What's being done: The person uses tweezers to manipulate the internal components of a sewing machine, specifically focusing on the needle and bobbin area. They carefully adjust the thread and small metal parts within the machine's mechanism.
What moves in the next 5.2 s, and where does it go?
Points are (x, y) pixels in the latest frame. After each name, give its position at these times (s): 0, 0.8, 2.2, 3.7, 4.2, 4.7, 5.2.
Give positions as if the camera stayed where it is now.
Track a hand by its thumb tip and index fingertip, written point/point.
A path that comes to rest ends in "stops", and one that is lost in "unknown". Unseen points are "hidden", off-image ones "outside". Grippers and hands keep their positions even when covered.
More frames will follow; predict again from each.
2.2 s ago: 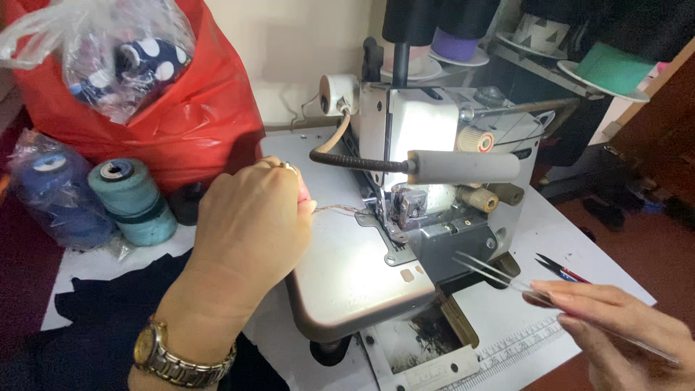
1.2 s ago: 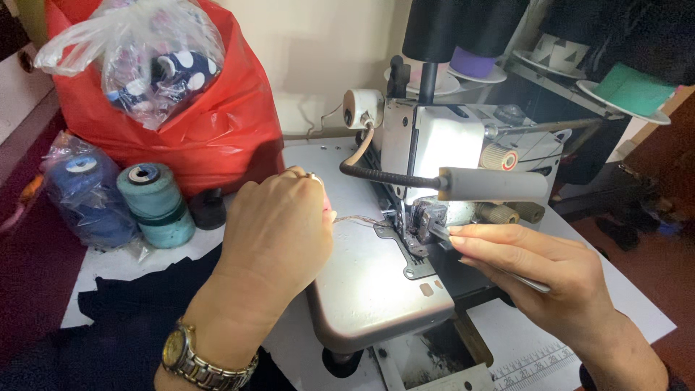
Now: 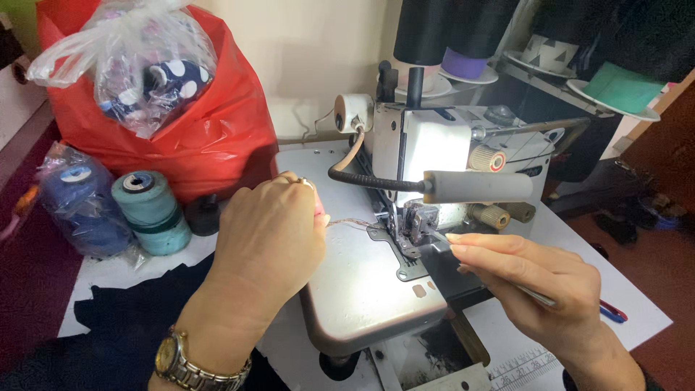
metal tweezers: (494, 268) (498, 255) (501, 257) (484, 252) (505, 258) (559, 333) (552, 286)
right hand: (468, 267)/(458, 255) (473, 264)/(469, 244) (482, 257)/(470, 247) (462, 257)/(443, 244) (492, 259)/(475, 248) (546, 340)/(529, 322) (547, 303)/(528, 276)

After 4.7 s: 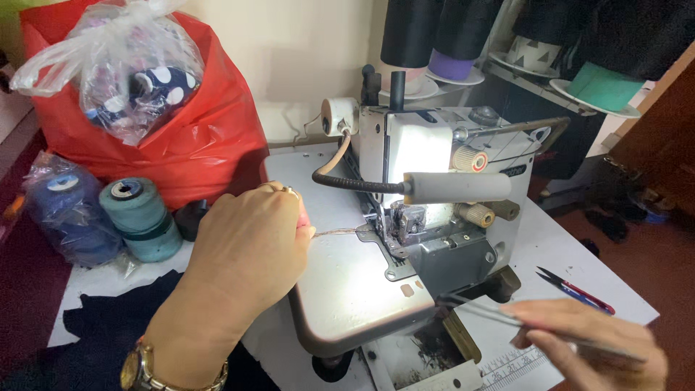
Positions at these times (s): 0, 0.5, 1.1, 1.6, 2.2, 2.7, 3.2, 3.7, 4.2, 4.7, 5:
metal tweezers: (543, 328) (533, 282) (466, 251) (476, 255) (470, 249) (472, 248) (486, 240) (500, 246) (551, 265) (527, 357) (565, 291)
right hand: (530, 336)/(514, 318) (529, 298)/(510, 273) (452, 264)/(432, 246) (463, 264)/(445, 250) (455, 256)/(441, 239) (439, 252)/(430, 236) (453, 243)/(449, 228) (471, 240)/(457, 230) (520, 255)/(507, 245) (505, 361)/(494, 358) (560, 293)/(538, 273)

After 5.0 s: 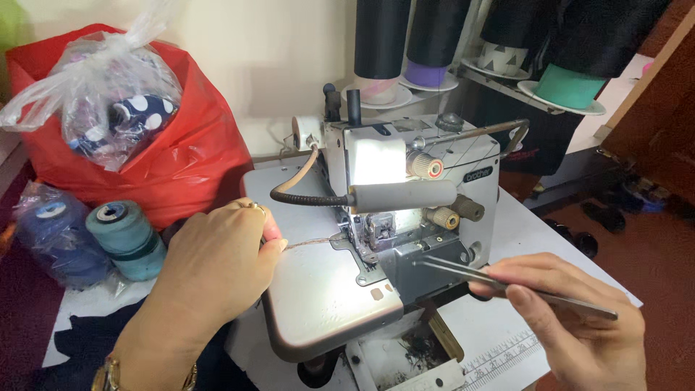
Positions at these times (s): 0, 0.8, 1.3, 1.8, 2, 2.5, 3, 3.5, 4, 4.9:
metal tweezers: (516, 289) (443, 239) (454, 251) (438, 257) (460, 257) (452, 257) (456, 258) (443, 255) (448, 259) (448, 250)
right hand: (511, 290)/(492, 273) (426, 237)/(421, 237) (438, 247)/(430, 244) (418, 253)/(412, 243) (443, 254)/(432, 244) (433, 254)/(426, 242) (436, 253)/(427, 244) (422, 250)/(412, 243) (425, 253)/(417, 240) (427, 244)/(418, 235)

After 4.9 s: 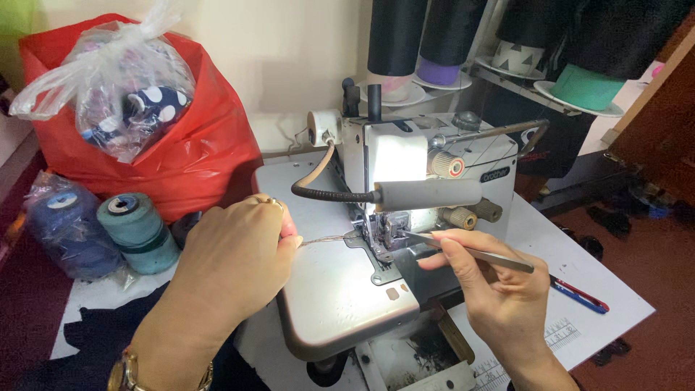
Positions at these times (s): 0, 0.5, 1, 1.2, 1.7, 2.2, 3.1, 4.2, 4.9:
metal tweezers: (468, 250) (462, 241) (489, 250) (503, 251) (487, 364) (530, 367) (504, 378) (607, 362) hidden
brown thread chain: (323, 239) (323, 239) (323, 239) (322, 239) (320, 240) (315, 243) (306, 245) stops
left hand: (286, 240)/(281, 246) (279, 239)/(278, 249) (281, 238)/(280, 249) (286, 240)/(281, 246) (276, 240)/(275, 252) (271, 244)/(265, 251) (253, 237)/(241, 246) (382, 385)/outside outside
right hand: (446, 244)/(436, 234) (435, 238)/(424, 231) (466, 244)/(456, 239) (480, 244)/(470, 241) (467, 363)/(460, 359) (525, 358)/(505, 362) (523, 384)/(509, 373) (644, 351)/(601, 346) (496, 270)/(525, 222)

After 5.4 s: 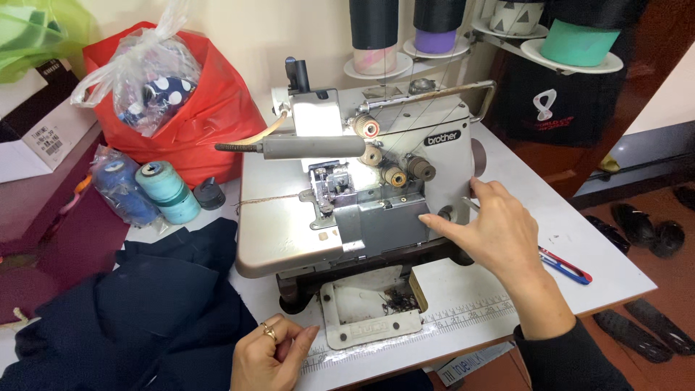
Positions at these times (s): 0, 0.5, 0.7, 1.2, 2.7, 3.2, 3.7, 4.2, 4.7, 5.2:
metal tweezers: hidden hidden hidden hidden (469, 254) (469, 254) (427, 249) (413, 242) (415, 239) (407, 236)
gray hinged sewing machine cover: (388, 225) (402, 230) (395, 248) (382, 276) stops
left hand: (313, 329)/(302, 351) (314, 332)/(301, 352) (320, 334)/(306, 350) (321, 336)/(301, 352) (324, 337)/(312, 349) stops
right hand: (423, 218)/(471, 189) (447, 223)/(467, 185) (459, 248)/(468, 196) (446, 294)/(444, 277) (453, 256)/(449, 244) (454, 254)/(453, 244) (410, 248)/(409, 237) (398, 243)/(396, 230) (401, 239)/(398, 229) (393, 234)/(389, 225)

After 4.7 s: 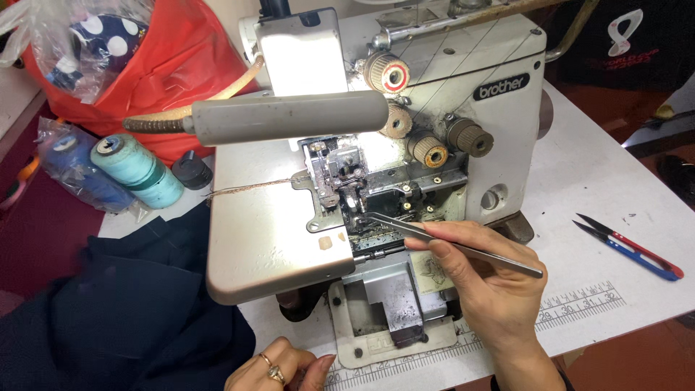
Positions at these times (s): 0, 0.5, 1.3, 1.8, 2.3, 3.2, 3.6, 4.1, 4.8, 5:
metal tweezers: (454, 244) (443, 241) (464, 268) (457, 266) (456, 267) (447, 257) (454, 245) (472, 233) stops
left hand: (331, 352)/(313, 370) (331, 350)/(314, 368) (331, 351)/(315, 369) (331, 349)/(313, 369) (333, 348)/(315, 366) (331, 350)/(313, 370) (331, 351)/(314, 371) (333, 353)/(315, 374) (348, 360)/(329, 362) (384, 295)/(364, 257)
right hand: (432, 244)/(428, 228) (420, 239)/(414, 224) (439, 265)/(438, 250) (425, 264)/(425, 249) (428, 262)/(422, 251) (420, 252)/(417, 237) (435, 242)/(428, 231) (471, 230)/(465, 217) (481, 230)/(472, 215) (480, 231)/(470, 217)

